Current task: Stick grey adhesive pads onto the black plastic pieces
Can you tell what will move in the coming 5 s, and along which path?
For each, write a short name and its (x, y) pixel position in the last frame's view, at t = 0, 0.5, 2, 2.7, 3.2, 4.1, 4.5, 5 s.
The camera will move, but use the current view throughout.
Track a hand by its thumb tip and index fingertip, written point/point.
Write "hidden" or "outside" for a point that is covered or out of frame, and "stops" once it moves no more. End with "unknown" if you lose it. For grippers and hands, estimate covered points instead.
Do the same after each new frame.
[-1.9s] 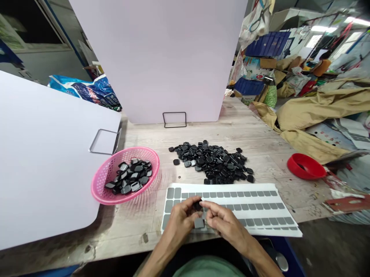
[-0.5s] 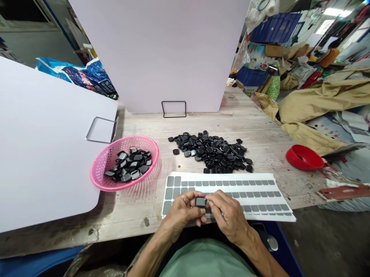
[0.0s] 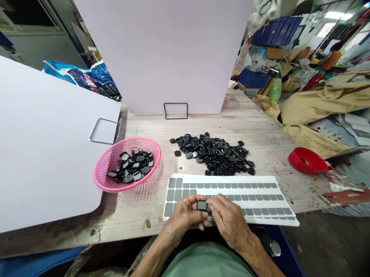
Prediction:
black square plastic piece: hidden hidden hidden hidden hidden (204, 198) (211, 200) (215, 201)
grey adhesive pad: hidden (192, 211) (197, 208) (215, 209) (215, 208) (208, 218) (214, 223) (213, 227)
small metal blade: (208, 205) (212, 197) (204, 204) (220, 207) (222, 207) (214, 215) (220, 221) (220, 226)
left hand: (210, 211)/(208, 201) (150, 162)/(148, 152) (193, 211)/(194, 192) (198, 141)/(195, 140) (184, 153)/(184, 147) (205, 193)/(207, 187) (215, 202)/(212, 193) (215, 201)/(213, 197)
right hand: (215, 207)/(205, 207) (218, 199)/(213, 198) (207, 204)/(208, 208) (222, 207)/(224, 212) (224, 206)/(223, 212) (219, 216)/(209, 197) (225, 221)/(212, 197) (226, 225)/(213, 199)

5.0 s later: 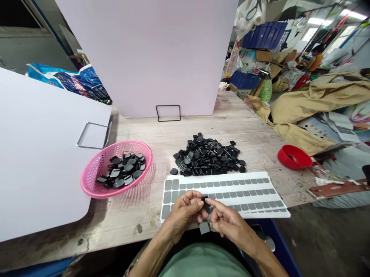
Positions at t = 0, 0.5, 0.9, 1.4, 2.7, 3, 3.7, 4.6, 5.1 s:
black square plastic piece: (205, 202) (205, 206) (203, 210) (201, 210) (201, 210) (200, 210) hidden hidden hidden
grey adhesive pad: (204, 228) (208, 231) (204, 233) (202, 206) (201, 208) (201, 209) hidden hidden hidden
black square plastic piece: (174, 172) (174, 172) (174, 172) (174, 172) (174, 172) (174, 172) (174, 172) (174, 172) (182, 185)
small metal blade: (210, 225) (215, 228) (211, 229) (208, 207) (208, 210) (206, 211) (195, 193) (209, 193) (210, 197)
left hand: (206, 201)/(204, 198) (210, 216)/(207, 201) (212, 221)/(207, 203) (211, 219)/(198, 204) (209, 216)/(200, 203) (203, 206)/(201, 206) unknown
right hand: (216, 224)/(204, 200) (218, 226)/(205, 203) (215, 225)/(202, 208) (216, 209)/(207, 205) (215, 211)/(205, 209) (212, 212)/(203, 211) (201, 192)/(198, 195) (211, 193)/(210, 199) (213, 198)/(208, 198)

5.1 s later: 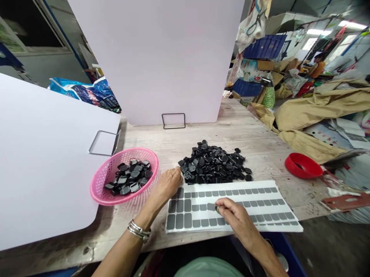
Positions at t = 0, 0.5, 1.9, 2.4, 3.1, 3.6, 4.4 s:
black square plastic piece: (188, 194) (198, 211) (204, 214) hidden hidden hidden hidden
grey adhesive pad: (211, 207) (193, 232) (204, 212) hidden hidden hidden hidden
grey adhesive pad: (187, 205) (187, 205) (187, 205) (187, 205) (187, 205) (194, 199) (202, 211)
small metal blade: (217, 207) (199, 230) (210, 213) (212, 208) (192, 202) (200, 199) (208, 211)
left hand: (179, 176)/(180, 176) (200, 215)/(201, 198) (209, 216)/(208, 209) (140, 176)/(138, 166) (191, 239)/(189, 209) (188, 207)/(187, 193) (189, 180)/(188, 177)
right hand: (220, 208)/(215, 208) (205, 228)/(193, 206) (217, 218)/(208, 215) (217, 208)/(210, 208) (196, 203)/(194, 205) (201, 200)/(203, 206) (211, 210)/(204, 203)

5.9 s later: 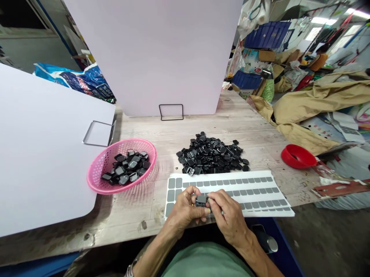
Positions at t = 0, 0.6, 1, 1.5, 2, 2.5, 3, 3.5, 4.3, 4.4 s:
grey adhesive pad: (186, 208) (186, 208) (186, 208) (186, 208) (186, 208) (186, 208) (186, 208) (186, 208) (190, 202) (197, 199)
small metal blade: (208, 199) (207, 202) (207, 202) (210, 204) (208, 202) (208, 205) (210, 198) (195, 203) (196, 199) (202, 198)
left hand: (213, 209)/(199, 197) (215, 210)/(200, 197) (211, 208)/(202, 200) (209, 209)/(205, 198) (210, 211)/(203, 198) (210, 212)/(203, 199) (186, 193)/(185, 194) (184, 227)/(187, 234) (183, 221)/(183, 228) (181, 204)/(181, 208)
right hand: (214, 201)/(206, 198) (213, 203)/(206, 204) (213, 206)/(205, 206) (217, 207)/(209, 202) (215, 205)/(208, 202) (214, 206)/(206, 204) (215, 201)/(209, 201) (202, 203)/(199, 206) (198, 200)/(199, 205) (204, 197)/(205, 203)

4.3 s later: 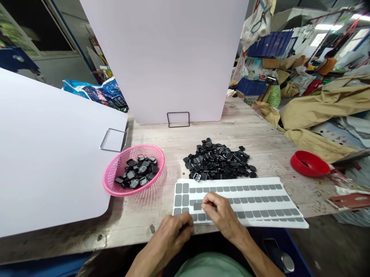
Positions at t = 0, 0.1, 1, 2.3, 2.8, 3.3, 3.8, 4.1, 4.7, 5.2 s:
black square plastic piece: hidden hidden (204, 201) (208, 211) (204, 211) (144, 174) (189, 194) (194, 198) (200, 203) (201, 204)
grey adhesive pad: (197, 206) (204, 203) (215, 202) (208, 209) (204, 211) (196, 202) (189, 192) (194, 197) (200, 201) (201, 202)
small metal blade: (203, 204) (209, 203) (220, 203) (214, 210) (214, 209) (213, 207) (214, 207) (216, 203) (209, 201) (208, 202)
left hand: (190, 225)/(191, 232) (188, 208)/(189, 213) (208, 198)/(208, 191) (213, 220)/(212, 204) (213, 213)/(211, 211) (151, 165)/(152, 162) (194, 200)/(193, 186) (199, 205)/(198, 190) (205, 211)/(204, 195) (205, 211)/(205, 197)
right hand: (205, 205)/(206, 210) (211, 202)/(212, 209) (226, 205)/(219, 203) (222, 214)/(213, 211) (217, 217)/(209, 216) (219, 207)/(214, 209) (219, 207)/(213, 209) (222, 204)/(215, 203) (217, 202)/(208, 200) (216, 204)/(208, 203)

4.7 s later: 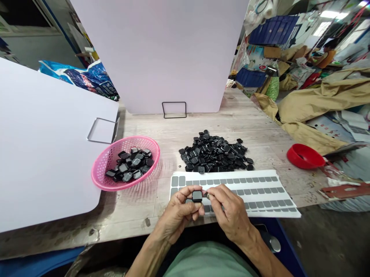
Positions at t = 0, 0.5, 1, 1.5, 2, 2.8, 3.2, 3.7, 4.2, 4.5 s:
grey adhesive pad: (178, 195) (178, 195) (178, 195) (178, 195) (178, 195) (178, 195) (178, 195) (178, 195) (178, 195) (194, 190)
small metal blade: (206, 195) (206, 196) (209, 197) (209, 197) (208, 198) (213, 190) (200, 191) (195, 191) (199, 189) (202, 188)
left hand: (202, 205)/(201, 189) (202, 205)/(202, 191) (204, 208)/(205, 194) (204, 208)/(204, 194) (205, 207)/(206, 192) (141, 160)/(139, 154) (177, 196)/(178, 179) (196, 232)/(195, 197) (200, 235)/(197, 197) (196, 222)/(194, 195)
right hand: (215, 196)/(206, 194) (213, 198)/(205, 196) (212, 201)/(214, 206) (212, 198)/(208, 200) (211, 199)/(207, 200) (215, 193)/(211, 193) (202, 192)/(199, 191) (199, 191)/(198, 194) (198, 192)/(197, 194) (204, 189)/(204, 195)

